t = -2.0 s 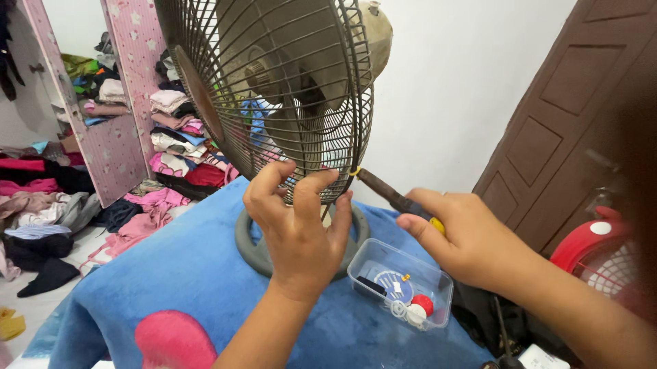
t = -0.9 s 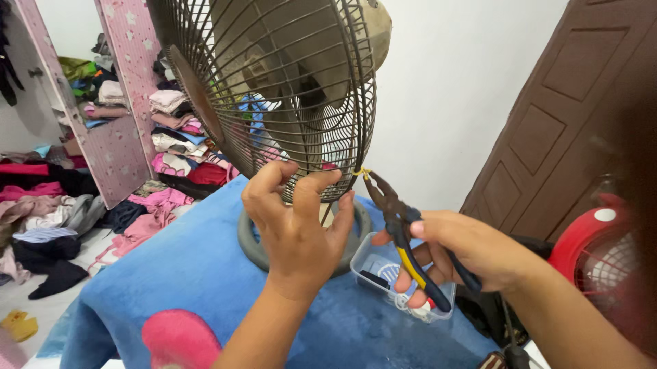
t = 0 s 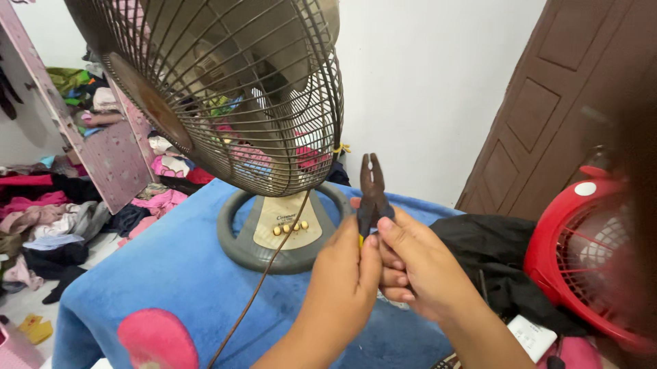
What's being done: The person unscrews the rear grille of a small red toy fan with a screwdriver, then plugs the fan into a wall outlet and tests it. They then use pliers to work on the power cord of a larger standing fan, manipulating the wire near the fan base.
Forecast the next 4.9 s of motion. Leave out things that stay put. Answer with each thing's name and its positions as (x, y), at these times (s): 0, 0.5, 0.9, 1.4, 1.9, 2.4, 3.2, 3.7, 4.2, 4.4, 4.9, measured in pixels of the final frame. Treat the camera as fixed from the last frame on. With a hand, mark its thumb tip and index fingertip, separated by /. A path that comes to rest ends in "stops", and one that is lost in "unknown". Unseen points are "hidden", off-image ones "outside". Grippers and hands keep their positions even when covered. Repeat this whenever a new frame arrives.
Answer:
pliers with black and yellow handles: (373, 203) (373, 215) (353, 221) (357, 220) (370, 215) (396, 189) (323, 196) (320, 201) (322, 206) (334, 191) (339, 195)
large gray and beige electric fan: (251, 118) (251, 118) (251, 118) (251, 118) (251, 118) (251, 118) (209, 93) (202, 94) (197, 92) (200, 90) (200, 87)
left hand: (375, 240)/(369, 215) (375, 264)/(358, 214) (365, 262)/(360, 239) (343, 242)/(354, 275) (352, 230)/(365, 261) (384, 236)/(348, 193) (262, 157)/(242, 107) (255, 175)/(239, 126) (251, 185)/(235, 133) (251, 184)/(236, 137) (257, 184)/(240, 137)
right hand: (387, 221)/(358, 206) (381, 235)/(356, 226) (368, 237)/(365, 221) (371, 234)/(357, 249) (385, 237)/(370, 238) (400, 210)/(364, 202) (354, 204)/(325, 233) (350, 205)/(323, 239) (347, 204)/(333, 252) (353, 183)/(359, 221) (348, 186)/(365, 228)

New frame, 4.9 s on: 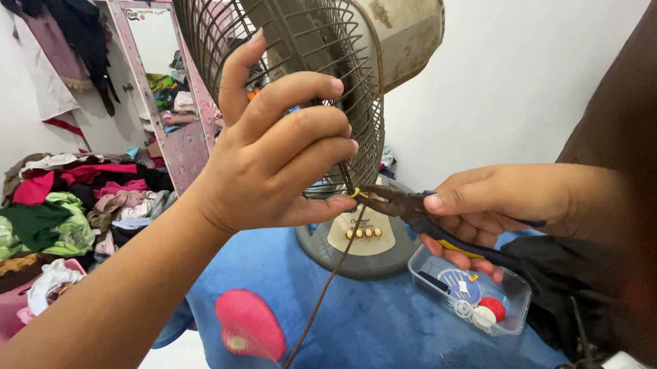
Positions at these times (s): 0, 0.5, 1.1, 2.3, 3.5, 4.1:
pliers with black and yellow handles: (413, 210) (418, 209) (432, 171) (447, 194) (438, 236) (451, 244)
large gray and beige electric fan: (322, 108) (324, 110) (332, 106) (333, 110) (327, 108) (346, 122)
left hand: (348, 195)/(336, 150) (352, 194)/(337, 149) (372, 185)/(358, 133) (356, 194)/(365, 179) (355, 174)/(352, 169) (435, 288)/(416, 241)
right hand: (424, 202)/(436, 246) (424, 224)/(433, 240) (466, 180)/(472, 148) (462, 200)/(476, 173) (444, 259)/(424, 262) (456, 275)/(421, 264)

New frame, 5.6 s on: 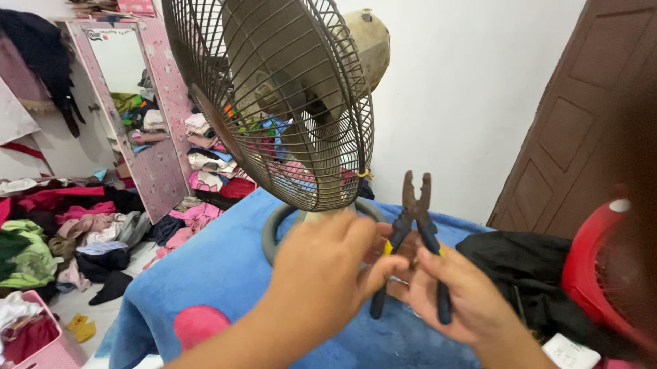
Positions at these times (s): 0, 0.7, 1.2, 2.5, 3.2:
pliers with black and yellow handles: (415, 213) (368, 218) (358, 224) (366, 236) (391, 218)
left hand: (400, 262)/(381, 233) (312, 196)/(316, 171) (314, 209)/(312, 185) (314, 200)/(308, 187) (317, 189)/(311, 180)
right hand: (427, 252)/(388, 232) (412, 213)/(359, 253) (401, 216)/(359, 267) (393, 221)/(378, 284) (395, 244)/(407, 230)

